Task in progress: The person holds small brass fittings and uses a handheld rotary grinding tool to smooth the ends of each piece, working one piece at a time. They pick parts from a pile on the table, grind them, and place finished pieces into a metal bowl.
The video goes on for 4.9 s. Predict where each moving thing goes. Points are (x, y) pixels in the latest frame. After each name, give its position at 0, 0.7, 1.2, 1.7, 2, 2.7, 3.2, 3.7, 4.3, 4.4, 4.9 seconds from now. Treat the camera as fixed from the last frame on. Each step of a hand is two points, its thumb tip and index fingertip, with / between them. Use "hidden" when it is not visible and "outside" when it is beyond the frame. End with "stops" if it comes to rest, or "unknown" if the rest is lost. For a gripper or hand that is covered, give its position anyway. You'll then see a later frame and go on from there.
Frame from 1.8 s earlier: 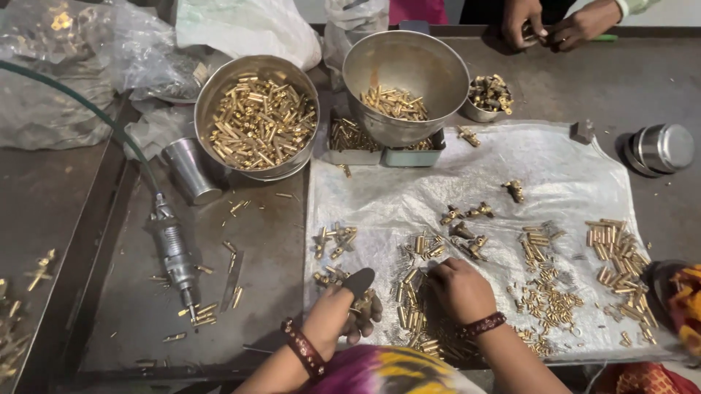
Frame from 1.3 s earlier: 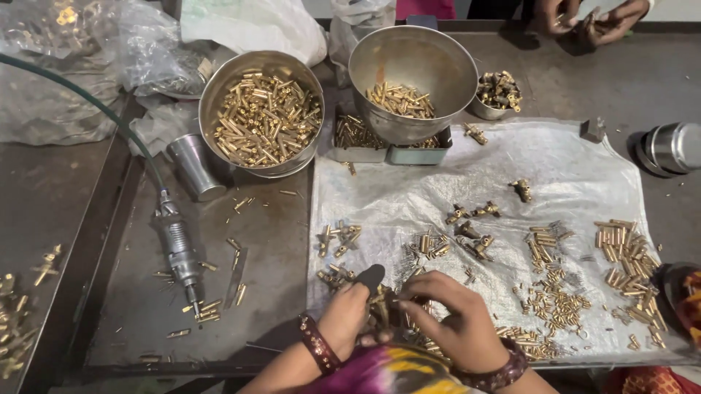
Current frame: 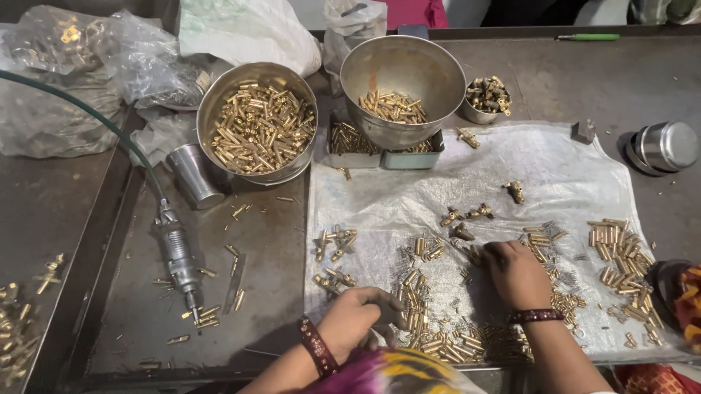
brass valve fitting: (474, 254) (380, 301) (389, 314) (381, 299) (377, 295) (394, 315) (374, 317) (365, 319) (371, 314) (374, 315) (371, 323)
left hand: (388, 315)/(400, 310) (386, 319)/(400, 307) (392, 331)/(406, 316) (396, 314)/(405, 304) (388, 312)/(399, 304) (391, 336)/(406, 326) (384, 292)/(388, 316) (371, 293)/(382, 314) (365, 294)/(379, 307) (366, 294)/(380, 305) (376, 288)/(388, 306)
right hand: (486, 256)/(489, 247) (455, 273)/(459, 259) (402, 315)/(406, 307) (439, 262)/(433, 247) (442, 263)/(448, 251) (406, 311)/(403, 299) (485, 264)/(485, 255) (443, 264)/(445, 256) (387, 316)/(385, 303) (387, 319)/(385, 304) (413, 265)/(416, 257)

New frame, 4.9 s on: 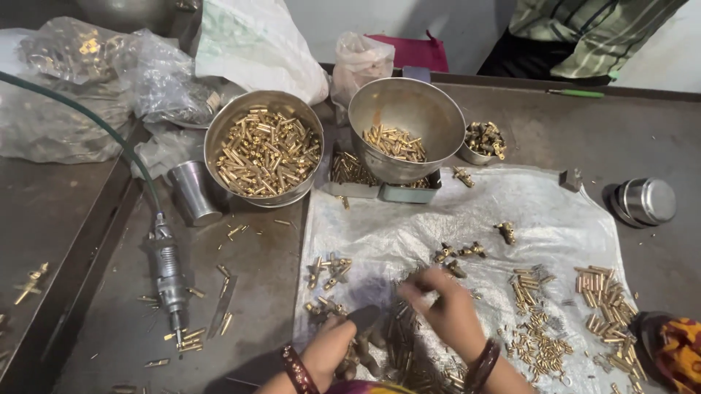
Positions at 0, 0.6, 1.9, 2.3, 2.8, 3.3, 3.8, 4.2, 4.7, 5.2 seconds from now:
brass valve fitting: (360, 349) (352, 335) hidden hidden hidden hidden hidden hidden hidden hidden
brass valve fitting: (453, 268) (453, 267) (349, 309) (348, 304) (343, 290) (363, 319) (361, 333) (356, 346) (358, 349) (360, 343)
left hand: (368, 313)/(378, 333) (360, 313)/(371, 315) (360, 321)/(366, 309) (359, 315)/(363, 301) (353, 302)/(358, 281) (364, 337)/(382, 320) (363, 349)/(377, 330) (360, 357)/(367, 338) (366, 359)/(369, 335) (368, 352)/(370, 342)
right hand: (406, 293)/(410, 285) (455, 268)/(463, 252) (414, 304)/(414, 290) (422, 303)/(427, 293) (425, 309)/(425, 295) (418, 324)/(419, 300) (395, 337)/(399, 328) (392, 343)/(394, 335) (397, 347)/(390, 337) (400, 340)/(402, 339)

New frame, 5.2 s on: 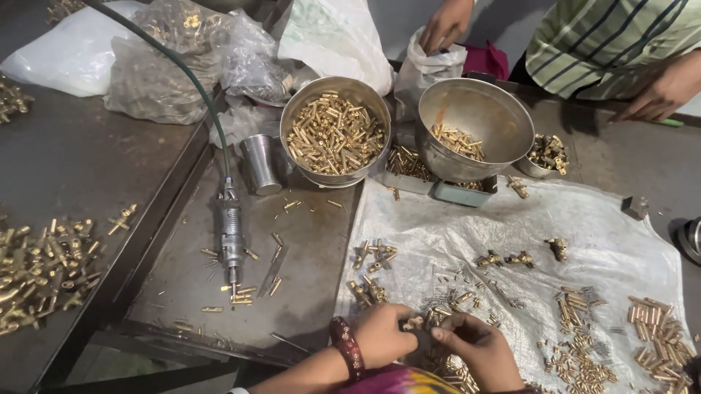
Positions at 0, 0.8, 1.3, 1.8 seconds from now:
brass valve fitting: (414, 323) (405, 308) (389, 307) (401, 319)
left hand: (412, 338)/(414, 330) (412, 322)/(421, 314) (398, 319)/(409, 312) (404, 334)/(416, 325)
right hand: (440, 336)/(441, 335) (456, 309)/(452, 301) (431, 344)/(438, 319) (446, 331)/(444, 315)

